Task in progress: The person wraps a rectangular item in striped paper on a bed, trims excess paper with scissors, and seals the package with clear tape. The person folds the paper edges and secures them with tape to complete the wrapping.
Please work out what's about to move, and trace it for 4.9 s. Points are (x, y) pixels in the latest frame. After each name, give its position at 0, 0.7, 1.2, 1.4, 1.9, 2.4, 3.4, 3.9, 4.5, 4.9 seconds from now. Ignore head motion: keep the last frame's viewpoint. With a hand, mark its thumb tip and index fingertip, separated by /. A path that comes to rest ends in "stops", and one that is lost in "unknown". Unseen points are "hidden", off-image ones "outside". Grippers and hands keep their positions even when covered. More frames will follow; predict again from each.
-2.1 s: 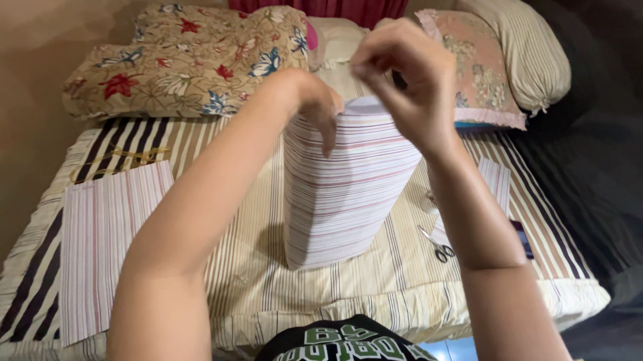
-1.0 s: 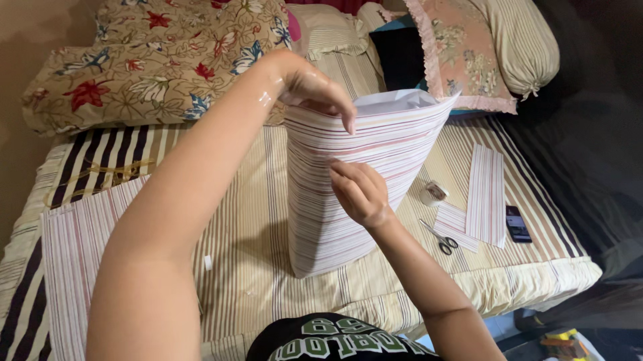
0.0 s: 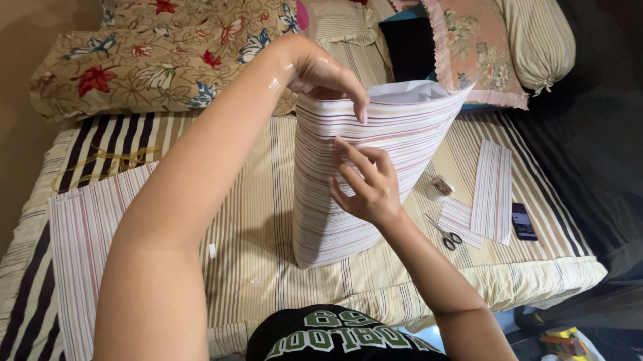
left hand: (364, 117)/(358, 124) (351, 122)/(350, 118) (341, 126)/(343, 116) (343, 131)/(346, 121) (345, 137)/(347, 130) (346, 128)/(347, 117) (344, 124)/(343, 112) (345, 125)/(345, 113) (361, 144)/(353, 135) (372, 146)/(357, 133)
right hand: (339, 173)/(340, 165) (369, 116)/(373, 102) (291, 76)/(288, 54) (288, 70)/(290, 45) (285, 57)/(276, 47) (290, 81)/(300, 61) (302, 89)/(301, 64) (317, 96)/(318, 76) (397, 172)/(408, 158) (389, 172)/(401, 159)

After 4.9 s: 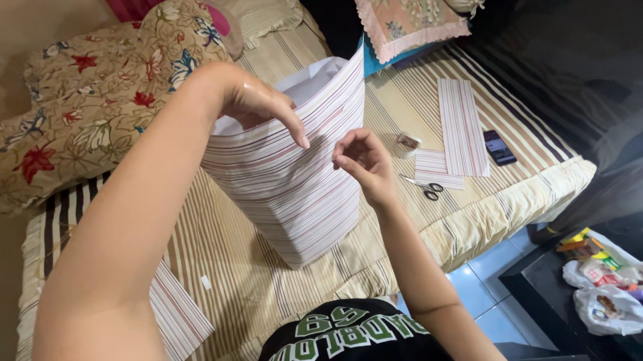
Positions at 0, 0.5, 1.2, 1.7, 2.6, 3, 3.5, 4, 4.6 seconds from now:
package wrapped in striped paper: (296, 168) (292, 168) (289, 169) (291, 168) (297, 163) (294, 164) (315, 163) (321, 161) (315, 155)
piece of clear tape: (334, 160) (315, 149) (309, 142) (306, 138) (322, 131) hidden hidden hidden hidden
left hand: (304, 143)/(296, 131) (303, 143)/(298, 140) (300, 142)/(296, 138) (300, 141)/(296, 141) (305, 144)/(290, 131) (299, 146)/(287, 128) (245, 81)/(248, 48) (242, 169)/(228, 144) (266, 188)/(234, 156)
right hand: (338, 160)/(345, 143) (317, 153)/(325, 136) (309, 146)/(318, 127) (297, 148)/(319, 123) (307, 142)/(339, 122) (362, 116)/(373, 100) (385, 117)/(366, 106) (385, 116)/(363, 108) (386, 154)/(375, 125)

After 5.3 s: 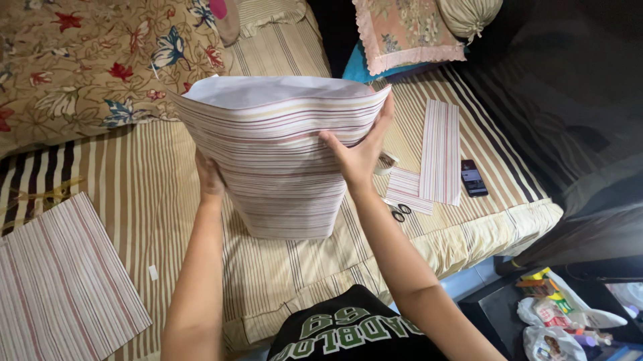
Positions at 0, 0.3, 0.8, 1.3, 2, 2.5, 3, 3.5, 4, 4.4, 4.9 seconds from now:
package wrapped in striped paper: (283, 155) (281, 156) (279, 154) (280, 153) (286, 135) (252, 151) (263, 125) (304, 119) (285, 129) (277, 157) (308, 159)
long strip of striped paper: (440, 151) (440, 151) (440, 151) (440, 151) (440, 151) (440, 151) (445, 137) (441, 103) (457, 24) (375, 81) (335, 80)
left hand: (209, 160)/(207, 128) (210, 161)/(208, 129) (211, 163)/(207, 128) (220, 185)/(207, 158) (265, 184)/(261, 158) (302, 226)/(244, 221) (331, 203)/(271, 205) (303, 208)/(244, 156) (298, 192)/(211, 164) (299, 178)/(215, 159) (315, 167)/(229, 148)
right hand: (320, 132)/(390, 89) (316, 136)/(354, 67) (320, 133)/(290, 90) (357, 142)/(341, 135) (324, 203)/(334, 179) (387, 188)/(410, 177) (419, 174)/(417, 156) (462, 96)/(452, 84) outside (323, 42)/(310, 41) (284, 66)/(270, 46)

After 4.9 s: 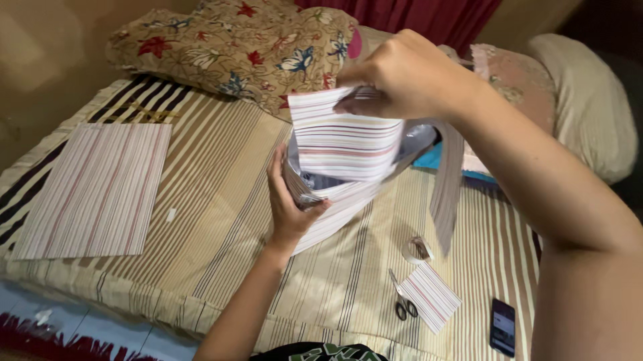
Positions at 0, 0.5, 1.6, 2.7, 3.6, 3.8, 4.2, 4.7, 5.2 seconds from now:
package wrapped in striped paper: (332, 196) (333, 185) (318, 159) (339, 150) (320, 169) (328, 161) (328, 145) (343, 138) (349, 151)
long strip of striped paper: (367, 135) (375, 142) (397, 146) (497, 88) (347, 139) (335, 156) (374, 146) (424, 159) (399, 142)
left hand: (332, 205)/(277, 149) (336, 209)/(273, 153) (330, 202)/(268, 151) (324, 196)/(262, 147) (326, 201)/(270, 147) (328, 206)/(299, 143) (318, 187)/(310, 180) (321, 192)/(313, 185) (326, 201)/(306, 163)
right hand: (348, 110)/(347, 90) (339, 113)/(353, 103) (425, 80)/(402, 105) (451, 114)/(439, 81) (360, 134)/(376, 141) (337, 143)/(354, 152) (386, 203)/(435, 130) (571, 88)/(552, 86) (518, 43)/(514, 28)

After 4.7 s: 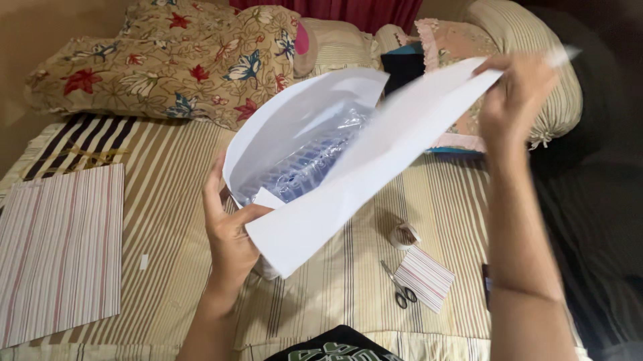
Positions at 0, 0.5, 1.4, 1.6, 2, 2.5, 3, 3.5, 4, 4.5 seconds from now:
package wrapped in striped paper: (296, 155) (306, 168) (285, 193) (289, 186) (293, 166) (316, 156) (328, 144) (328, 138) (329, 151) (332, 148)
long strip of striped paper: (382, 160) (350, 151) (356, 160) (359, 175) (358, 197) (344, 255) (318, 226) (304, 199) (324, 231) (324, 221)
left hand: (287, 216)/(277, 210) (294, 225)/(264, 190) (313, 223)/(226, 186) (313, 237)/(227, 191) (315, 239)/(223, 193) (297, 216)/(250, 175) (304, 213)/(232, 188) (320, 218)/(255, 194) (324, 200)/(288, 172) (318, 201)/(245, 176)
right hand: (503, 63)/(486, 64) (446, 31)/(439, 18) (311, 148)/(306, 150) (321, 132)/(318, 142) (316, 115)/(290, 156) (284, 224)/(267, 208) (319, 167)/(302, 176) (308, 166)/(300, 171) (317, 191)/(313, 194) (324, 249)/(341, 199)

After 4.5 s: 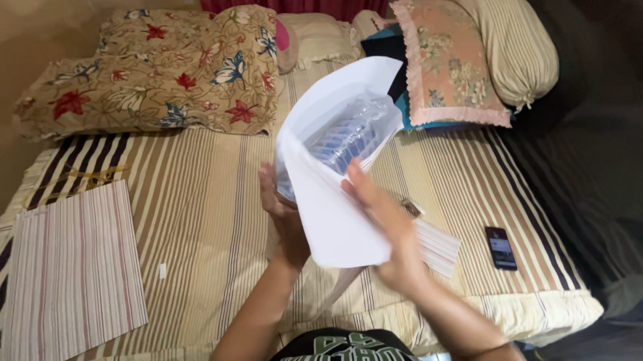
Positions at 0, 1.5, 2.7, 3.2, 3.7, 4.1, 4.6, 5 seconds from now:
package wrapped in striped paper: (342, 135) (317, 156) (318, 165) (297, 170) (286, 168) stops
long strip of striped paper: (334, 211) (397, 148) (375, 253) stops
left hand: (331, 190)/(263, 173) (328, 216)/(286, 184) (308, 229)/(271, 212) (256, 208)/(206, 168) (236, 215)/(189, 168) (245, 200)/(213, 170) (222, 189)/(219, 180) (215, 187)/(214, 192)
right hand: (349, 233)/(357, 183) (443, 132)/(406, 122) (379, 151)/(368, 118) (358, 172)/(369, 145) (345, 186)/(371, 136) (351, 175)/(357, 140) (354, 157)/(357, 146) (360, 149)/(358, 153)

